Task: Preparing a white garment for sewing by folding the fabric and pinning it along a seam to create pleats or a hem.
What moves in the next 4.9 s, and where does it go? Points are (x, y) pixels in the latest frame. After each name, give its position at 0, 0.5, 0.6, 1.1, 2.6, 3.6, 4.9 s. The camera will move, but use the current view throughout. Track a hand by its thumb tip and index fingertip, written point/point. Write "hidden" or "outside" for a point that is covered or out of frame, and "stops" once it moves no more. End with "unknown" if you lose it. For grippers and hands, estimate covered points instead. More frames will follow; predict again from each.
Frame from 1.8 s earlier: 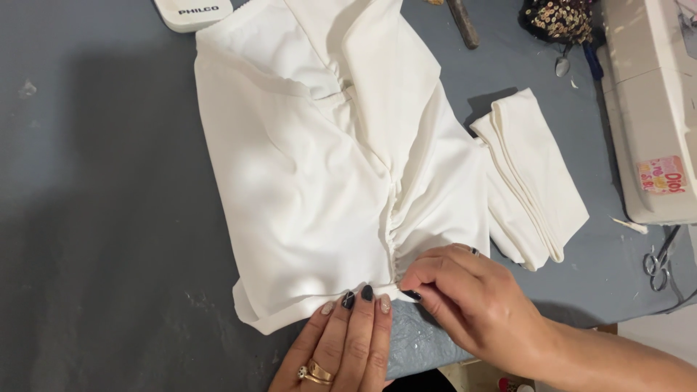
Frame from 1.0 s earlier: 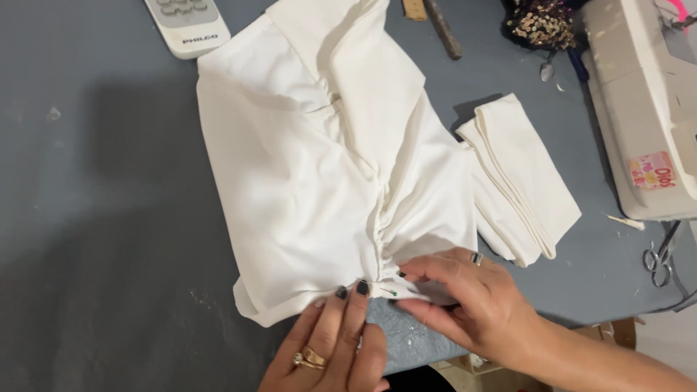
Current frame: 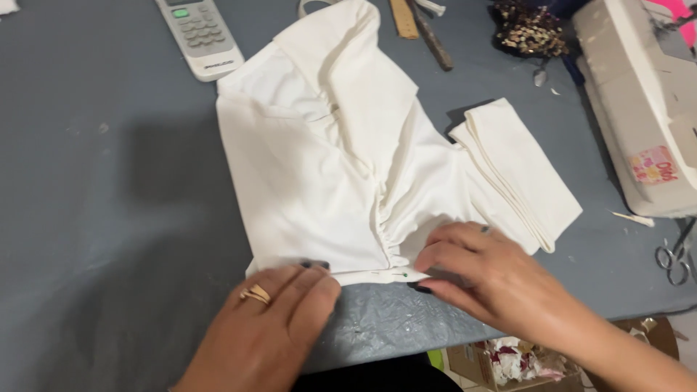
white gathered garment: (343, 163) (341, 161) (352, 154) (500, 183) (329, 209) (327, 190) (327, 188)
left hand: (311, 323)/(332, 284) (320, 296)/(316, 292) (321, 259)/(325, 264) (264, 106)/(292, 62) (403, 330)/(400, 325) (409, 287)/(405, 285) (386, 288)/(385, 305)
right hand: (425, 290)/(421, 269) (355, 287)/(342, 271) (386, 271)/(372, 258) outside (458, 316)/(454, 291) (458, 296)/(465, 272) (459, 285)/(460, 281)

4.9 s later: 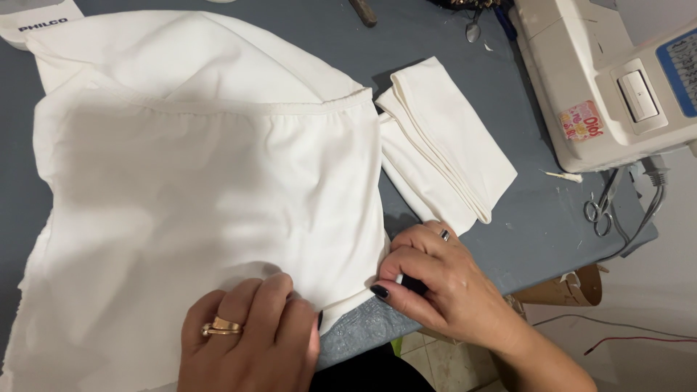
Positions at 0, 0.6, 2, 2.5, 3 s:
left hand: (292, 306)/(294, 324) (327, 307)/(332, 313) (319, 325)/(327, 323) (301, 326)/(312, 335) (317, 286)/(296, 316)
right hand: (381, 285)/(384, 278) (383, 309)/(382, 279) (388, 283)/(388, 279) (388, 282)/(388, 279) (379, 271)/(393, 274)

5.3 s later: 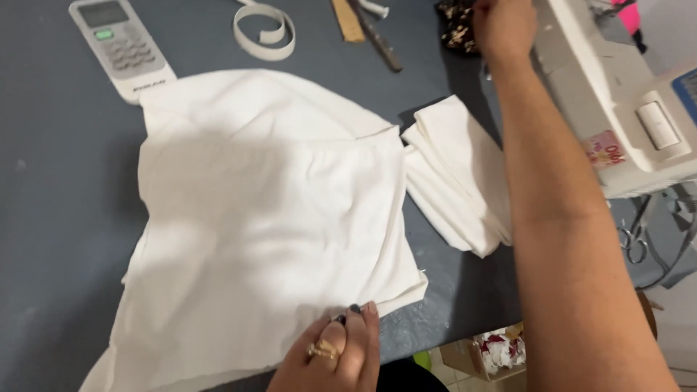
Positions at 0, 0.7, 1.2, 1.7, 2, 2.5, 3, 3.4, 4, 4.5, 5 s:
white gathered garment: (267, 223) (264, 225) (266, 221) (269, 219) (269, 218) (272, 219) (276, 221) (276, 221) (275, 218) (279, 223) (284, 222)
black sequined pincushion: (462, 29) (468, 34) (475, 39) stops
left hand: (369, 319)/(372, 306) (352, 335)/(371, 307) (358, 323)/(367, 310) (370, 331)/(367, 326) (368, 333)/(366, 343) (376, 345)/(371, 358) (366, 351)/(369, 364) (364, 309)/(360, 352) (360, 337)/(365, 345) (339, 329)/(331, 335) (281, 345)/(280, 330)

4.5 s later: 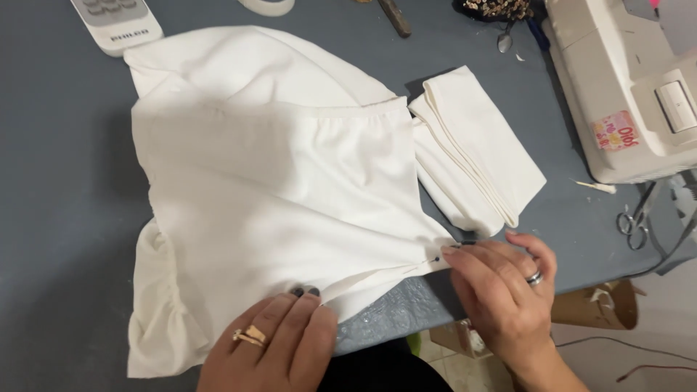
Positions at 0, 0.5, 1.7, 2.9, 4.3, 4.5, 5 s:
left hand: (339, 311)/(330, 316) (276, 325)/(276, 308) (303, 324)/(304, 327) (323, 312)/(313, 327) (307, 324)/(315, 320) (304, 317)/(316, 324) (324, 330)/(314, 324)
right hand: (456, 258)/(451, 255) (400, 304)/(383, 284) (389, 298)/(379, 282) (392, 306)/(389, 295) (336, 320)/(349, 305) (335, 312)/(348, 306) (391, 304)/(393, 289)

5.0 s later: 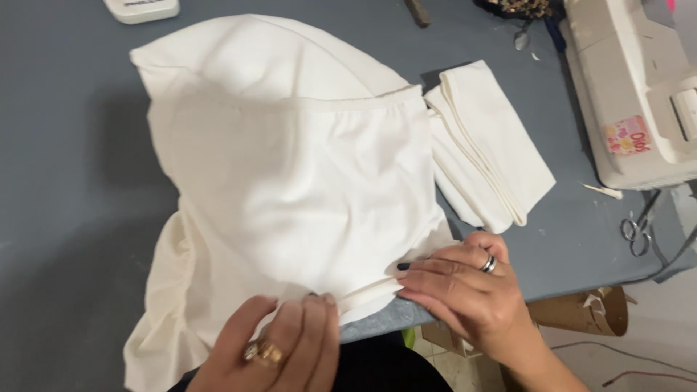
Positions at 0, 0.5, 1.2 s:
left hand: (337, 312)/(326, 306) (308, 306)/(314, 312) (314, 317)/(321, 312)
right hand: (400, 292)/(405, 277) (432, 274)/(424, 271) (435, 285)/(380, 293)

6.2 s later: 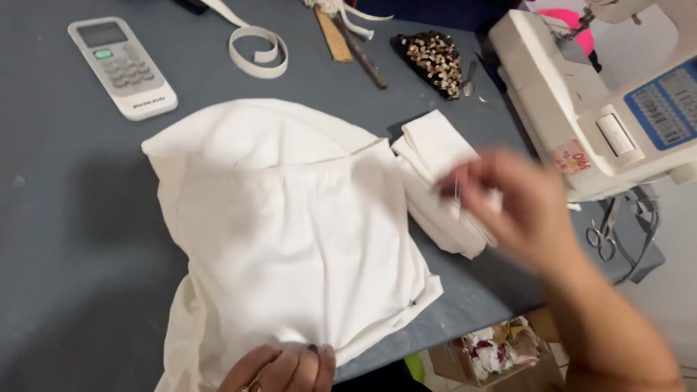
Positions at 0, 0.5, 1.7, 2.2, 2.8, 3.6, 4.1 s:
white gathered garment: (294, 240) (289, 235) (290, 228) (289, 228) (288, 231) (302, 251) (349, 282)
pink-headed sewing pin: (456, 191) (352, 346) (362, 346) (355, 345) (347, 344) hidden hidden
left hand: (323, 356)/(330, 353) (327, 354)/(325, 351) (327, 349)/(326, 342) (331, 347)/(328, 344) (324, 351)/(327, 343) outside/(212, 341) (2, 243)/(73, 206)
right hand: (455, 181)/(444, 183) (378, 330)/(368, 331) (364, 351)/(360, 333) (375, 340)/(353, 334) (358, 346)/(351, 334) (448, 258)/(440, 247) (658, 180)/(649, 132)

